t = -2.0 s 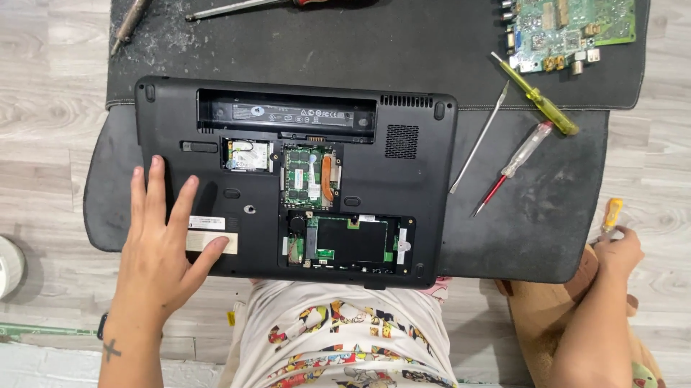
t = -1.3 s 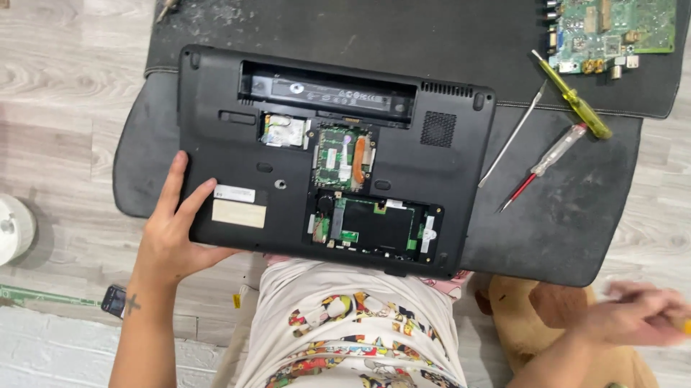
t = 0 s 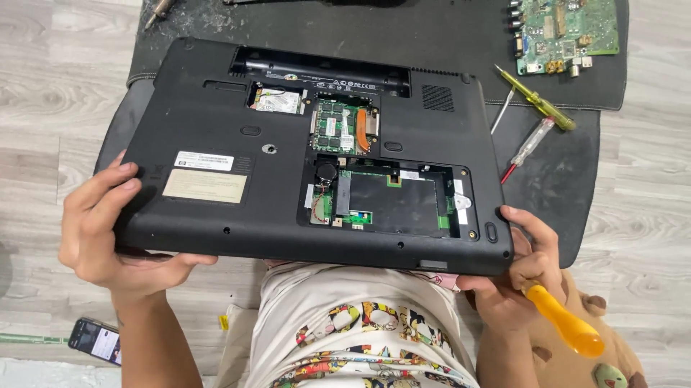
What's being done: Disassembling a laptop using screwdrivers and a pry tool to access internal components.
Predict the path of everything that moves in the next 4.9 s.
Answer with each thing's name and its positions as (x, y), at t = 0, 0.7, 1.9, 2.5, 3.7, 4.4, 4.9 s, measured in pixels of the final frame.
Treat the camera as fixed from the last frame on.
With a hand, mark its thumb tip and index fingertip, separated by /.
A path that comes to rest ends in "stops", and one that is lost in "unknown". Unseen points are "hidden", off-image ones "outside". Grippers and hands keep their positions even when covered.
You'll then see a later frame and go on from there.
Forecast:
black laptop with open bottom compartments: (315, 149) (314, 168) (318, 170) (333, 156) (343, 149) (307, 138) (329, 143)
orange-yellow handled screwdriver: (553, 310) (630, 322) (488, 312) (482, 290) (511, 263) (492, 259) (317, 330)
left hand: (225, 247)/(140, 182) (196, 264)/(24, 191) (236, 262)/(169, 212) (256, 241)/(202, 192) (209, 259)/(157, 187) (208, 257)/(153, 183) (215, 248)/(166, 180)
right hand: (462, 289)/(518, 283) (500, 296)/(551, 286) (476, 272)/(488, 246) (434, 257)/(475, 266) (452, 257)/(490, 258) (457, 257)/(496, 260) (324, 315)/(299, 245)

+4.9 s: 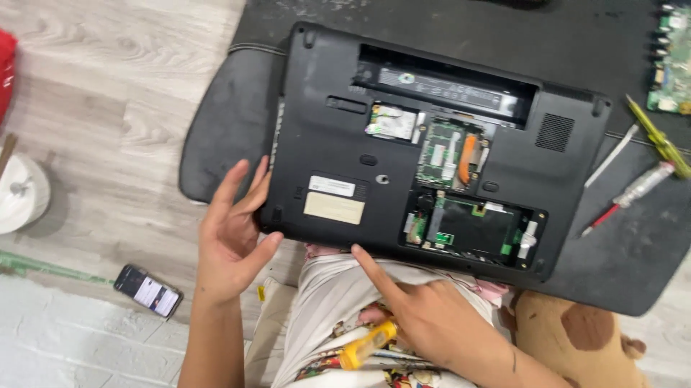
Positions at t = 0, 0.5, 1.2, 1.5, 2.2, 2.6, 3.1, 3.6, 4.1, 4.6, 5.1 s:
orange-yellow handled screwdriver: (373, 342) (506, 358) (539, 307) (590, 280) (503, 296) (515, 284) (518, 280) (497, 267) (485, 265) (496, 276) (485, 272)
left hand: (282, 242)/(246, 164) (275, 237)/(266, 173) (255, 197)/(244, 153) (416, 242)/(436, 224) (469, 277)/(507, 260) (504, 288)/(553, 280) (509, 288)/(507, 259) (473, 274)/(488, 250) (464, 264)/(468, 261) (457, 261)/(467, 260) (455, 261)/(467, 259)
right hand: (377, 325)/(362, 249) (487, 342)/(476, 277) (541, 342)/(547, 301) (547, 287)/(565, 266) (471, 285)/(501, 275) (505, 303)/(548, 274) (493, 304)/(531, 278) (509, 294)/(518, 280) (469, 287)/(493, 273) (485, 298)/(487, 293) (465, 267)/(501, 255)

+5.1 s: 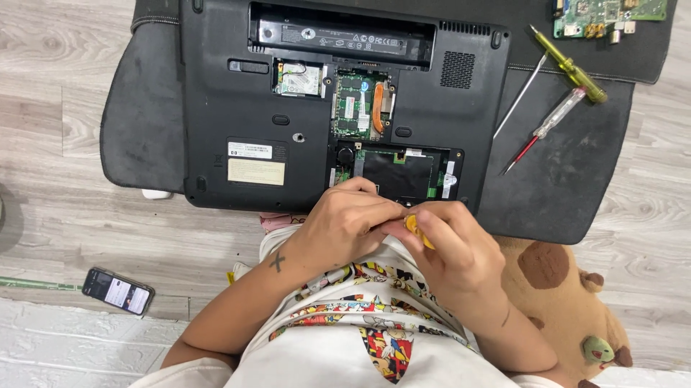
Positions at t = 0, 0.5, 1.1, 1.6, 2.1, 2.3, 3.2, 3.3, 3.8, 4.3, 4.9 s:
orange-yellow handled screwdriver: (417, 227) (420, 223) (418, 228) (411, 237) (437, 233) (437, 235) (416, 213) (418, 222) (417, 224) (436, 217) (437, 229)
left hand: (392, 222)/(401, 218) (393, 212)/(392, 227) (392, 212)/(393, 223) (390, 218)/(387, 220) (378, 217)/(361, 168) (379, 215)/(361, 167) (368, 216)/(368, 191) (367, 215)/(367, 189) (401, 252)/(439, 199) (432, 266)/(456, 200) (322, 173)/(325, 164)
right hand: (398, 225)/(422, 208) (415, 218)/(404, 232) (411, 240)/(417, 222) (399, 244)/(400, 242) (402, 234)/(412, 216) (410, 244)/(406, 222) (389, 212)/(403, 219) (387, 213)/(404, 219) (412, 227)/(408, 223) (409, 224)/(413, 216) (407, 223)/(409, 207)

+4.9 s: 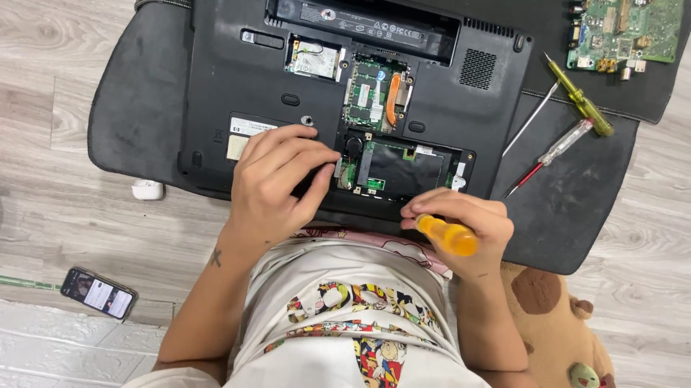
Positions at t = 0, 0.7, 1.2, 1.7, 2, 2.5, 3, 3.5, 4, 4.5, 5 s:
orange-yellow handled screwdriver: (442, 233) (445, 228) (454, 239) (456, 235) (452, 220) (477, 218) (457, 237) (444, 230) (443, 219) (442, 215) (454, 219)
left hand: (328, 167)/(333, 158) (376, 218)/(381, 196) (382, 216)/(386, 195) (383, 217)/(388, 196) (382, 218)/(388, 197) (386, 218)/(391, 200) (389, 216)/(405, 192) (395, 226)/(430, 165) (391, 226)/(435, 162) (405, 225)/(434, 159) (379, 212)/(403, 180)
right hand: (411, 227)/(414, 209) (418, 222)/(416, 209) (401, 227)/(416, 208) (402, 231)/(414, 199) (422, 222)/(425, 197) (431, 224)/(442, 192) (404, 232)/(418, 208) (410, 232)/(412, 198) (415, 223)/(411, 200) (412, 223)/(410, 202) (419, 228)/(414, 197)

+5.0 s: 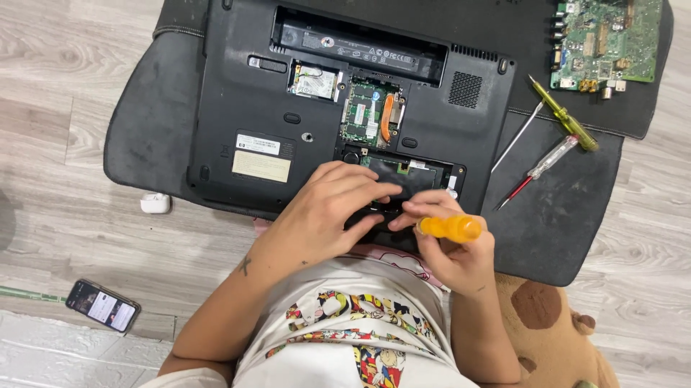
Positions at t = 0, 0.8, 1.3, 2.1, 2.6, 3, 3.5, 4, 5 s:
black laptop with open bottom compartments: (347, 114) (347, 114) (347, 114) (347, 114) (347, 114) (347, 114) (347, 114) (347, 114) (392, 135)
orange-yellow handled screwdriver: (444, 227) (436, 237) (451, 224) (582, 265) (584, 262) (617, 204) (609, 163) (565, 141) (574, 158)
left hand: (374, 223)/(395, 192) (381, 225)/(396, 202) (381, 226)/(392, 206) (395, 223)/(399, 205) (401, 216)/(403, 199) (407, 205)/(410, 197) (381, 82)/(387, 69) (378, 82)/(384, 68) (257, 44)/outside
right hand: (413, 238)/(406, 208) (396, 236)/(400, 223) (415, 226)/(414, 210) (521, 238)/(536, 236) (525, 242)/(526, 238) (560, 198)/(563, 193) (543, 161)/(563, 149) (543, 127)/(522, 94) (568, 140)/(569, 118)

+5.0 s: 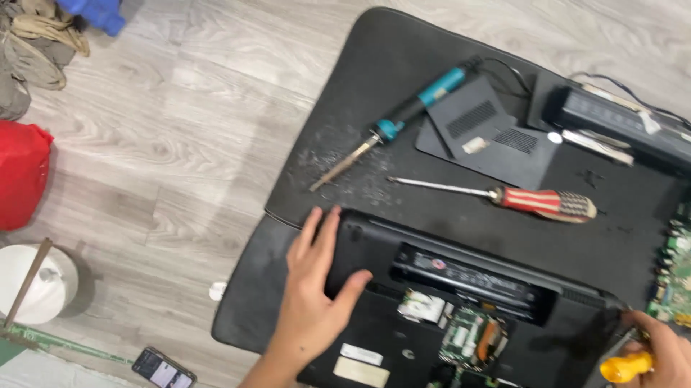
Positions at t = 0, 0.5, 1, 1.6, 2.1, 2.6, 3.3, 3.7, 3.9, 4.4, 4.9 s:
black laptop with open bottom compartments: (459, 321) (463, 322) (441, 330) (430, 327) (455, 321) (464, 318) (455, 316) (447, 306) stops
orange-yellow handled screwdriver: (626, 364) (627, 365) outside outside outside outside outside outside outside outside outside
left hand: (366, 277)/(338, 216) (365, 275)/(335, 210) (365, 275)/(350, 215) (353, 270)/(345, 221) (350, 292)/(347, 233) (322, 299)/(340, 263) (345, 322)/(353, 299) outside outside outside outside
right hand: (625, 344)/(632, 318) (636, 356)/(639, 331) outside/(571, 374) outside outside/(551, 382) (444, 385)/(420, 346) outside outside outside outside outside

